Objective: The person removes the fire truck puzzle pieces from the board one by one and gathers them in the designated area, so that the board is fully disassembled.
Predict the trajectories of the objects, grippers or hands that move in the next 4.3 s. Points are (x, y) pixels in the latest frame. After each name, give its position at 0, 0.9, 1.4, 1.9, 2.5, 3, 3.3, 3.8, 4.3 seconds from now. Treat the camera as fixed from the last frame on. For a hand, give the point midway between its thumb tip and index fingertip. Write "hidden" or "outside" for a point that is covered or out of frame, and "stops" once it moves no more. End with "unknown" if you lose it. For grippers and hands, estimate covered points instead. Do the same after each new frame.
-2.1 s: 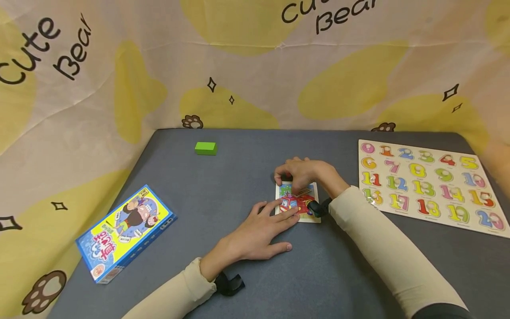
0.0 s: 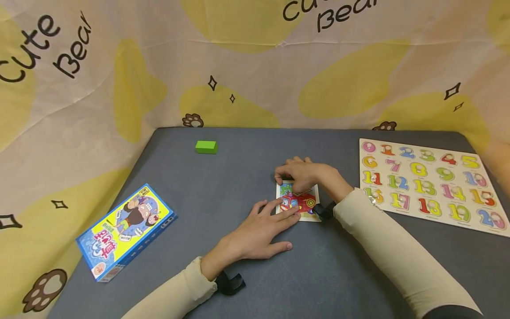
blue puzzle corner piece with green tree: (285, 189) (285, 188) (284, 188) (285, 188) (286, 177) (295, 155) (295, 153) (292, 148) (292, 146)
right hand: (288, 189) (281, 190) (282, 188) (281, 190) (284, 177) (293, 154) (295, 153) (292, 147) (292, 145)

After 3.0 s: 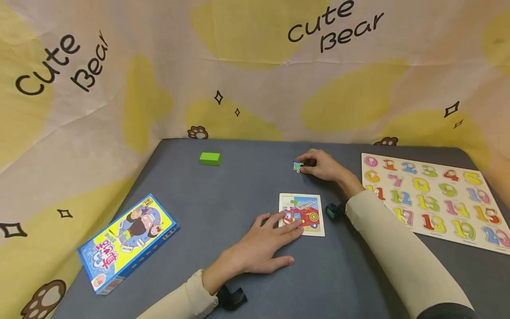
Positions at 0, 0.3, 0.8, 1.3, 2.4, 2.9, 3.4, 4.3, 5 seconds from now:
right hand: (296, 166) (298, 165) (295, 159) (295, 157) (295, 200) stops

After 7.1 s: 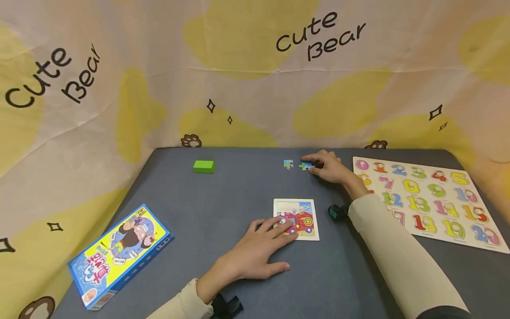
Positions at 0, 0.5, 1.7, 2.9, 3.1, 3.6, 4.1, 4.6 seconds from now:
right hand: (304, 164) (307, 164) (310, 162) (303, 208) stops

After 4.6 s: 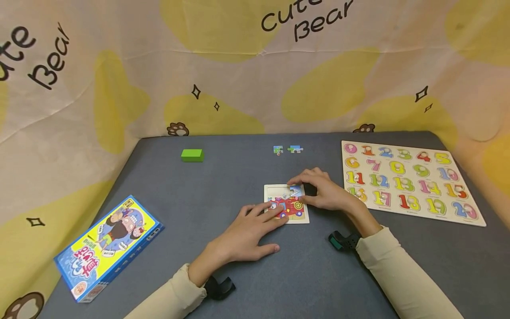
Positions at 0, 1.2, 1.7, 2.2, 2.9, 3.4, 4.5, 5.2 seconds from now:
blue puzzle corner piece with ladder: (296, 191) (297, 191) (297, 191) (297, 191) (297, 191) (297, 190) (313, 153) (313, 149)
right hand: (291, 194) (291, 194) (291, 194) (291, 193) (291, 193) (292, 191) (309, 152) (310, 149)

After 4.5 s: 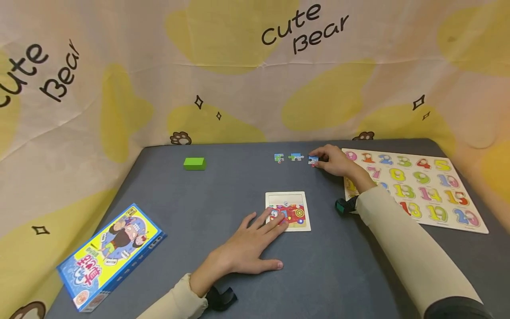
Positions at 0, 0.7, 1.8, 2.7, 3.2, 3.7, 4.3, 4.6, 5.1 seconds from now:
right hand: (309, 159) (311, 157) (284, 191) (276, 206) (275, 207) (275, 207) (273, 209) stops

